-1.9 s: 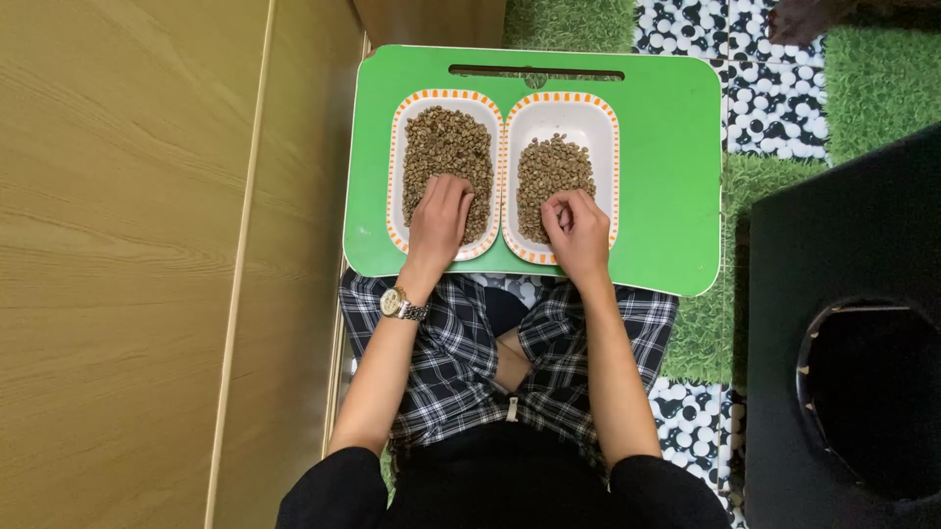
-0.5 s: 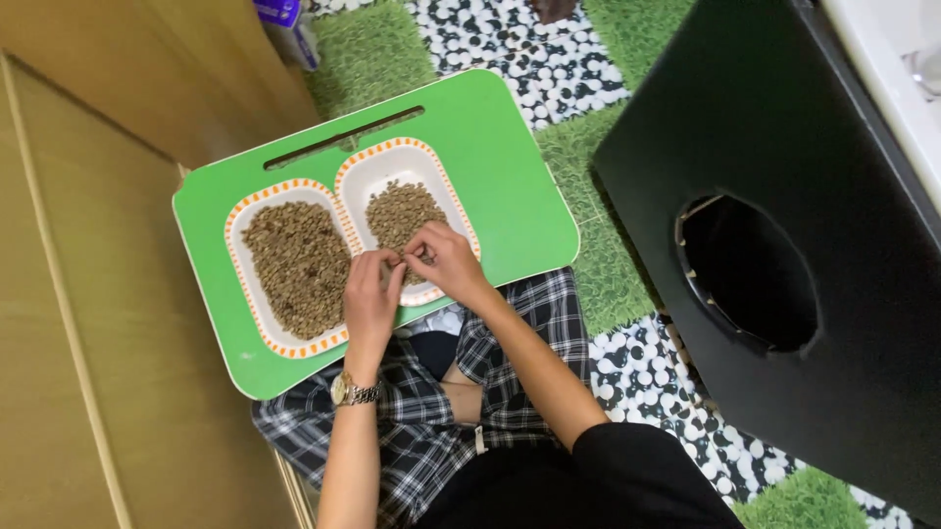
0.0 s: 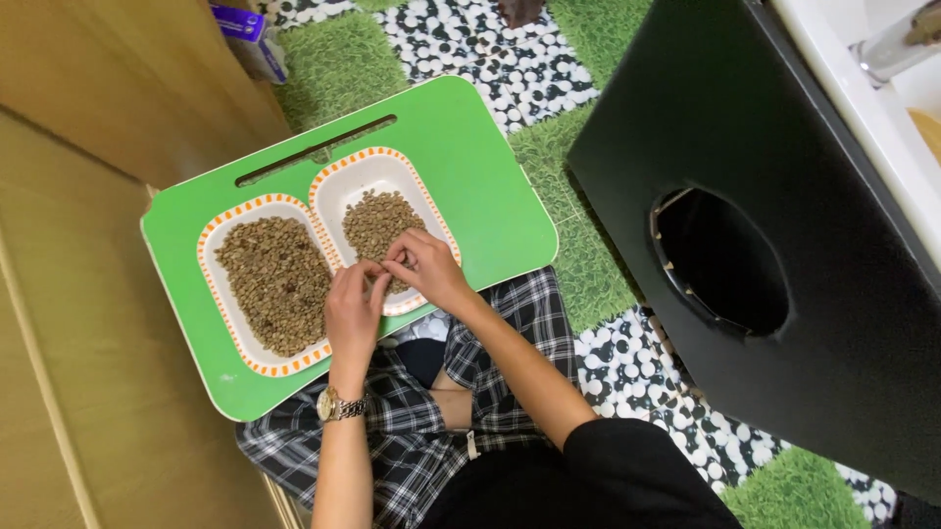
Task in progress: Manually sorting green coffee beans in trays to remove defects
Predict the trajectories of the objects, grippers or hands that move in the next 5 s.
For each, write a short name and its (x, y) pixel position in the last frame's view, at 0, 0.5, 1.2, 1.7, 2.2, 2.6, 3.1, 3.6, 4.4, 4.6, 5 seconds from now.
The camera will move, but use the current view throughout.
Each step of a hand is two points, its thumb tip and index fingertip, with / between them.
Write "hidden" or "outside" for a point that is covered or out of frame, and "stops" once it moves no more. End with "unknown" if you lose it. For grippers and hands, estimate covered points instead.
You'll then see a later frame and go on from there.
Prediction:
green coffee bean: hidden hidden hidden hidden hidden hidden hidden hidden (289, 347) (291, 339) (289, 321)
left hand: (390, 279)/(378, 274) (382, 274)/(379, 270) (253, 302)/(223, 277) (265, 311)/(247, 274) (266, 308)/(252, 281) (265, 308)/(263, 288) (264, 303)/(268, 290) (268, 308)/(274, 308) (294, 348)/(287, 348) (295, 341)/(287, 336) (290, 322)/(285, 318)
right hand: (387, 266)/(392, 260) (388, 264)/(390, 258) (389, 270)/(383, 265) (391, 269)/(386, 273) (391, 270)/(386, 268) (389, 271)/(385, 269) (387, 273)/(384, 272) (384, 276)/(385, 276) (296, 348)/(283, 345) (299, 341)/(284, 337) (297, 321)/(286, 318)

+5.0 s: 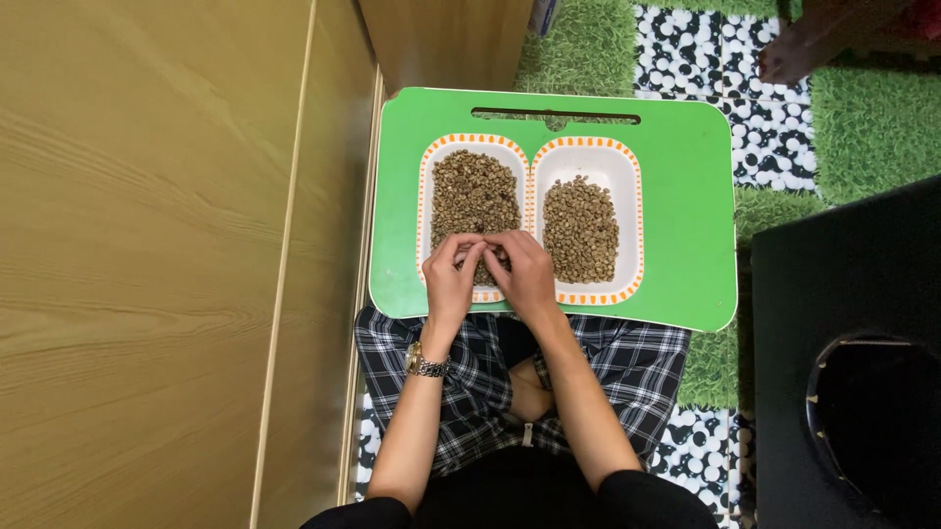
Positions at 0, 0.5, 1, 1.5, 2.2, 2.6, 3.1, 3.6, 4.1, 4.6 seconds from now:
green coffee bean: (484, 242) (484, 239) (487, 244) (521, 259) (542, 268) (545, 266) (545, 270) (542, 272) stops
left hand: (485, 244)/(485, 238) (478, 243)/(482, 236) (485, 246)/(488, 241) (519, 264)/(525, 262) (539, 267)/(537, 263) (542, 267)/(541, 263) (544, 271)/(542, 268) (539, 277)/(545, 271) stops
right hand: (487, 246)/(483, 239) (490, 243)/(488, 240) (571, 249)/(577, 252) (521, 262)/(524, 259) (558, 259)/(561, 259) (561, 260)/(567, 259) (556, 265)/(562, 267) (544, 276)/(547, 276) stops

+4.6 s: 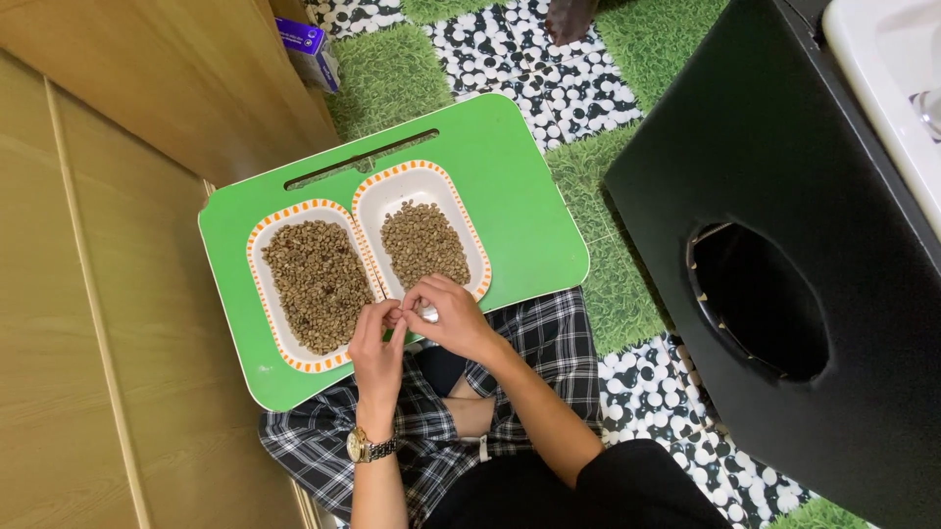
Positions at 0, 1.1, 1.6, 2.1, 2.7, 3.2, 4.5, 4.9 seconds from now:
left hand: (406, 315)/(401, 305) (402, 314)/(404, 307) (400, 313)/(401, 304) (403, 312)/(404, 304) (406, 311)/(406, 305) (407, 311)/(407, 307) (348, 282)/(338, 254) (330, 298)/(313, 270)
right hand: (407, 313)/(409, 310) (411, 304)/(407, 304) (409, 308)/(407, 306) (411, 308)/(413, 306) (416, 304)/(418, 304) (416, 304)/(419, 304) (431, 280)/(434, 277) (430, 284)/(428, 278)

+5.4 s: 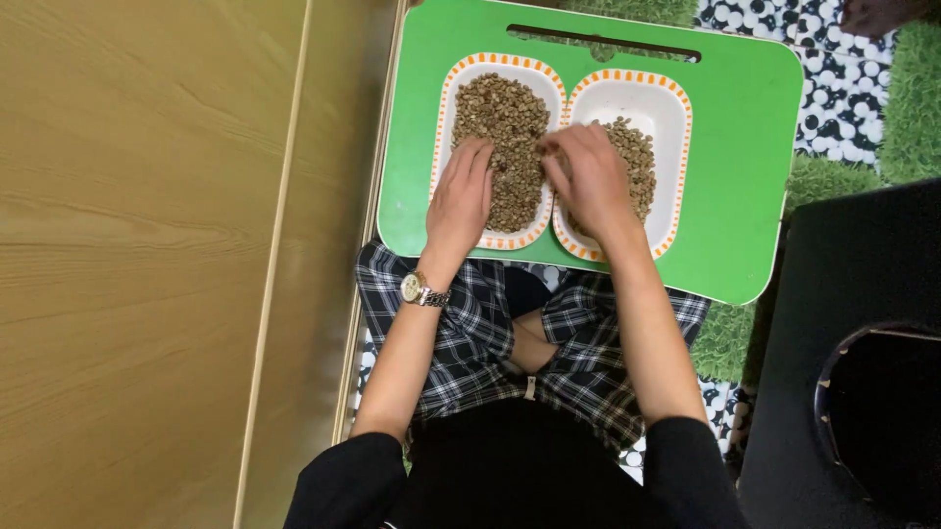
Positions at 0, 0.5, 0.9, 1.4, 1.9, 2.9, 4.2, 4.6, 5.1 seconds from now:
left hand: (489, 170)/(492, 145) (488, 170)/(486, 133) (481, 173)/(486, 135) (474, 169)/(484, 137) (479, 171)/(489, 145) (487, 169)/(497, 147) (506, 155)/(515, 137) (519, 159)/(523, 145) (501, 169)/(511, 157)
right hand: (545, 163)/(545, 149) (531, 127)/(527, 115) (530, 126)/(529, 118) (576, 173)/(582, 172) (626, 207)/(632, 205) (616, 205)/(626, 203) (616, 356)/(621, 358) (610, 347)/(615, 348) (591, 301)/(592, 303)

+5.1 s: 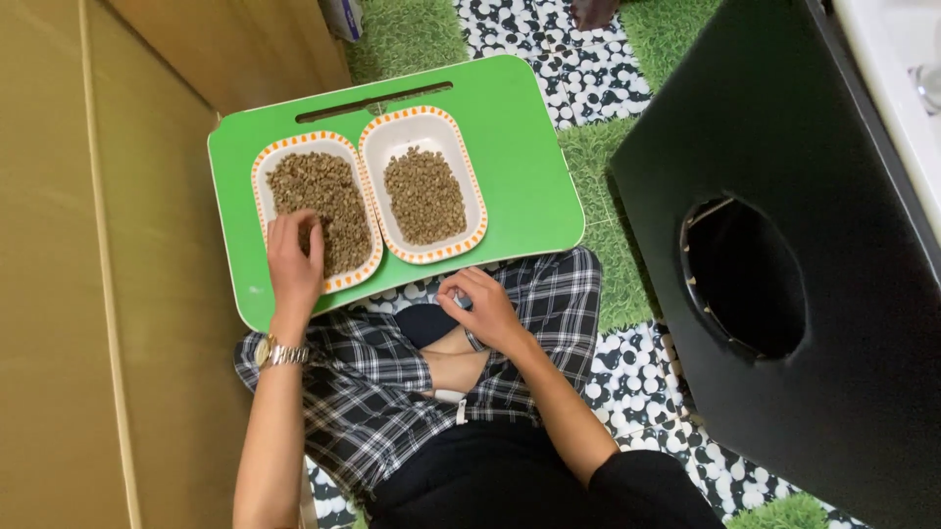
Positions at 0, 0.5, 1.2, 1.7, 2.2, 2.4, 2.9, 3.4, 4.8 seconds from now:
left hand: (318, 229)/(317, 216) (374, 235)/(377, 224) (377, 240)/(370, 229) (304, 242)/(295, 233) (306, 236)/(300, 241) (304, 234)/(302, 241) (360, 225)/(356, 228) (412, 212)/(405, 213) (365, 183)/(360, 167)
right hand: (441, 296)/(442, 296) (386, 241)/(387, 240) (397, 242)/(397, 237) (413, 215)/(417, 205) (416, 217)/(419, 211) (411, 216)/(416, 211) (410, 211)/(414, 211) (412, 214)/(417, 213) (418, 197)/(420, 199)

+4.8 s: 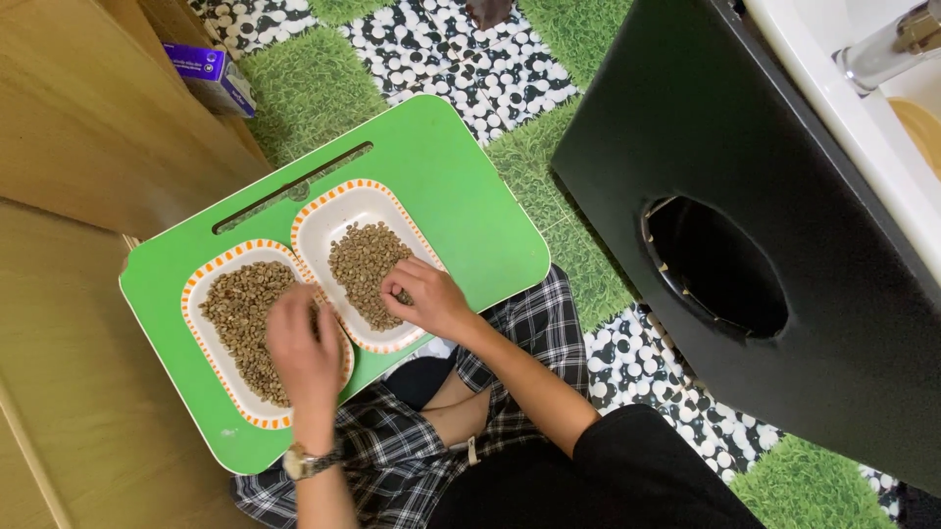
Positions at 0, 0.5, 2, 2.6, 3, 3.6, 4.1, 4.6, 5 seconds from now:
left hand: (329, 301)/(319, 287) (306, 306)/(283, 278) (316, 324)/(287, 293) (289, 339)/(285, 320) (291, 352)/(275, 332) (290, 355)/(280, 334) (288, 354)/(288, 338) (285, 348)/(288, 341) (292, 346)/(286, 339)

